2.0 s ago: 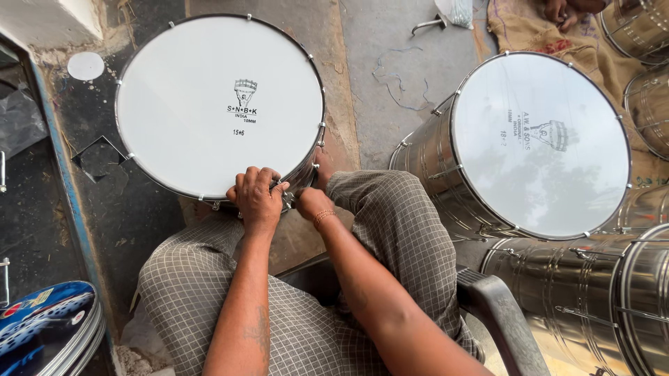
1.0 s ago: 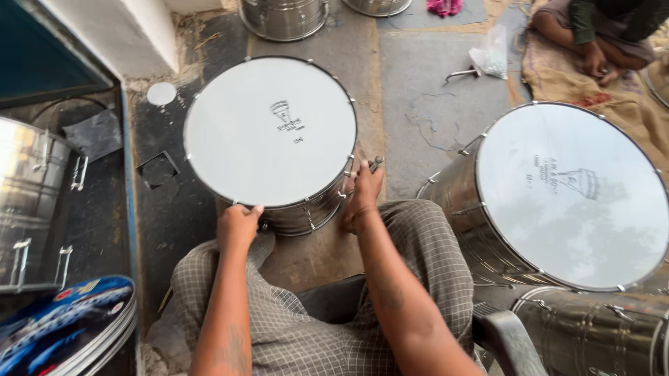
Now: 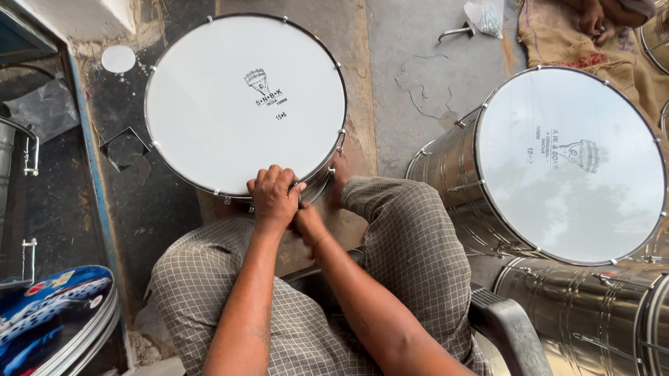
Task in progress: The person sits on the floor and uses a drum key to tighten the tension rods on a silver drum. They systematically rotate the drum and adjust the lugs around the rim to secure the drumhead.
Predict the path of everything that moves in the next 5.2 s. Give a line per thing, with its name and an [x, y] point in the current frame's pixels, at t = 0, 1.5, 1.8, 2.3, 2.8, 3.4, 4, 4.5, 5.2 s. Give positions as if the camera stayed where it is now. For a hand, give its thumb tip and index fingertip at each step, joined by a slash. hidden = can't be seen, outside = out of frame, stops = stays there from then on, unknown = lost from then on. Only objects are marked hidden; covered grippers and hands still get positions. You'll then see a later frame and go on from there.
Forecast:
metal drum key wrench: [300, 207] [296, 219] [292, 215] [313, 191] [316, 195] [321, 199] [314, 209] [308, 217] [309, 201]
right hand: [290, 210]/[286, 212] [296, 229]/[293, 230] [279, 220]/[283, 216] [315, 193]/[316, 195] [266, 214]/[265, 210] [319, 205]/[319, 205] [275, 208]/[274, 207] [304, 227]/[304, 229] [315, 199]/[318, 200]

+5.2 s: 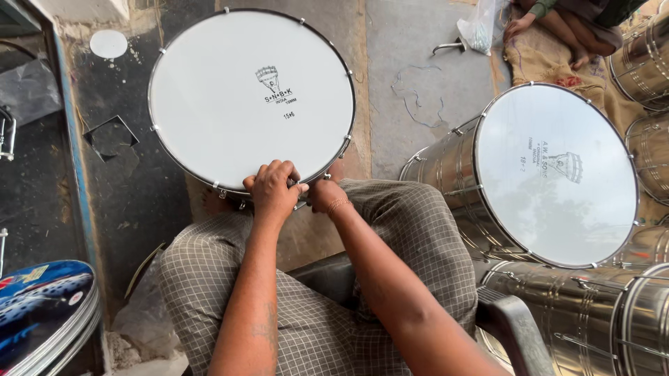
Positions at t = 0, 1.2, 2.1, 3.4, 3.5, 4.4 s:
metal drum key wrench: [306, 197] [302, 211] [328, 175] [323, 197] [319, 199] [296, 203]
small dark metal tool: [292, 182] [289, 178] [182, 163] [276, 185] stops
left hand: [308, 187]/[294, 181] [305, 185]/[291, 178] [186, 149]/[170, 157] [291, 193]/[280, 185] [293, 191]/[281, 184] [297, 188]/[282, 185]
right hand: [313, 195]/[315, 197] [299, 221]/[296, 224] [330, 167]/[326, 170] [320, 186]/[322, 185] [316, 197]/[318, 194] [302, 208]/[297, 211]

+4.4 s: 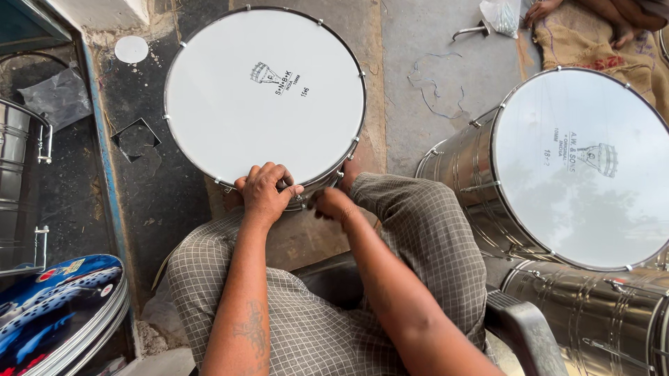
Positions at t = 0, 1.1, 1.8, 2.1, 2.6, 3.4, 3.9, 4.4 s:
silver drum with white S.N.B.K head: [264, 101] [272, 99] [275, 92] [273, 92] [268, 98] [261, 100] stops
metal drum key wrench: [308, 203] [297, 206] [292, 228] [294, 229] [302, 211] [317, 191] [297, 209] [319, 197]
left hand: [303, 189]/[288, 187] [303, 187]/[290, 178] [345, 169]/[333, 128] [345, 169]/[333, 129] [319, 152]/[304, 129] [308, 190]/[288, 180] [309, 193]/[288, 182] [310, 195]/[291, 184]
right hand: [314, 207]/[309, 210] [304, 196]/[301, 204] [303, 205]/[301, 212] [304, 204]/[304, 211] [295, 221]/[292, 219] [317, 199]/[317, 203] [278, 209]/[275, 207] [323, 199]/[323, 196]

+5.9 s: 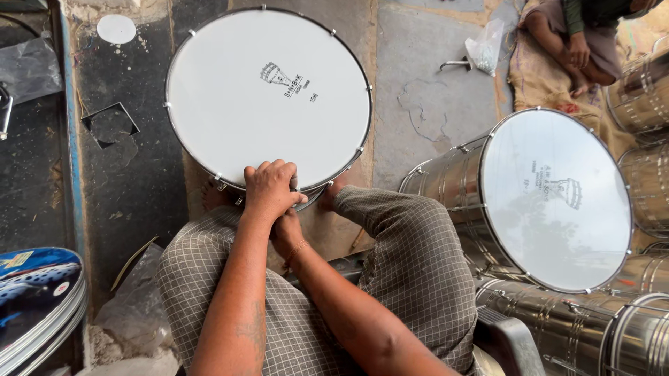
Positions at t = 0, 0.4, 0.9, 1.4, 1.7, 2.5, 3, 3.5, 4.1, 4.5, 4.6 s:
silver drum with white S.N.B.K head: [269, 102] [269, 103] [266, 101] [267, 106] [264, 103] [263, 104] [264, 100] [265, 107] [273, 112] stops
metal drum key wrench: hidden [314, 204] [313, 207] [313, 210] [284, 217] [298, 222] [296, 209] [342, 180] [381, 147] [338, 191] [322, 203]
small dark metal tool: [295, 183] [294, 184] [294, 182] [294, 183] [294, 181] [294, 182] [292, 181] [187, 158] [252, 196] hidden hidden
left hand: [306, 203]/[290, 187] [307, 203]/[289, 187] [305, 202]/[290, 186] [306, 202]/[290, 186] [305, 203]/[290, 186] [306, 202]/[289, 186] [303, 202]/[288, 187] [194, 146]/[178, 154] [265, 194]/[251, 201] [290, 219]/[248, 163] [282, 218]/[242, 165]
right hand: [274, 204]/[268, 203] [320, 213]/[319, 213] [270, 203]/[266, 199] [312, 221]/[317, 222] [274, 224]/[271, 222] [297, 230]/[293, 233] [291, 220]/[288, 222] [332, 178]/[330, 183] [369, 148]/[372, 152] [330, 195]/[333, 191] [307, 208]/[312, 204]

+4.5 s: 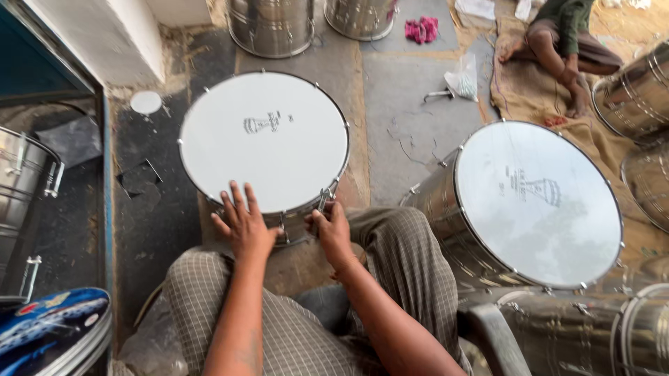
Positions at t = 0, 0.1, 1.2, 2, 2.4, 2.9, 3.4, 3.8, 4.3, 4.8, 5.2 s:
silver drum with white S.N.B.K head: [264, 146] [265, 145] [259, 134] [264, 133] [264, 132] [259, 137] stops
metal drum key wrench: [323, 205] [310, 217] [289, 235] [286, 235] [290, 232] [282, 234] [301, 229] [286, 234] [292, 234] [298, 234] [300, 231]
left hand: [282, 231]/[243, 184] [276, 232]/[240, 188] [293, 208]/[285, 197] stops
right hand: [316, 208]/[319, 206] [298, 222]/[303, 219] [295, 232]/[290, 236] [292, 224]/[290, 227] [292, 226]/[290, 231] [269, 243]/[269, 236] [307, 230]/[308, 230] [270, 237]/[269, 234] [271, 223]/[268, 223] [294, 241]/[293, 241] [262, 227]/[265, 219]

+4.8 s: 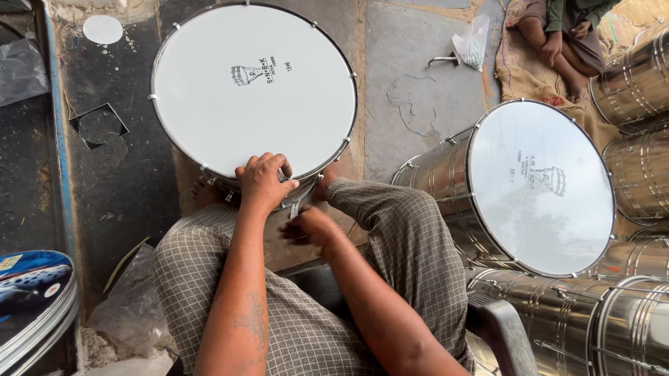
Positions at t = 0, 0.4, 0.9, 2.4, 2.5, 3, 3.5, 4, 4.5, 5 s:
metal drum key wrench: [294, 211] [296, 208] [299, 204] hidden hidden [286, 214] [304, 200] [287, 220] [286, 218] [282, 217]
right hand: [290, 218]/[288, 218] [255, 202]/[257, 193] [294, 218]/[296, 216] [256, 206]/[260, 191] [279, 205]/[279, 203] [281, 221]/[278, 222] [302, 205]/[303, 210] [284, 222]/[286, 221] [286, 223]/[287, 221] [275, 227]/[275, 225]

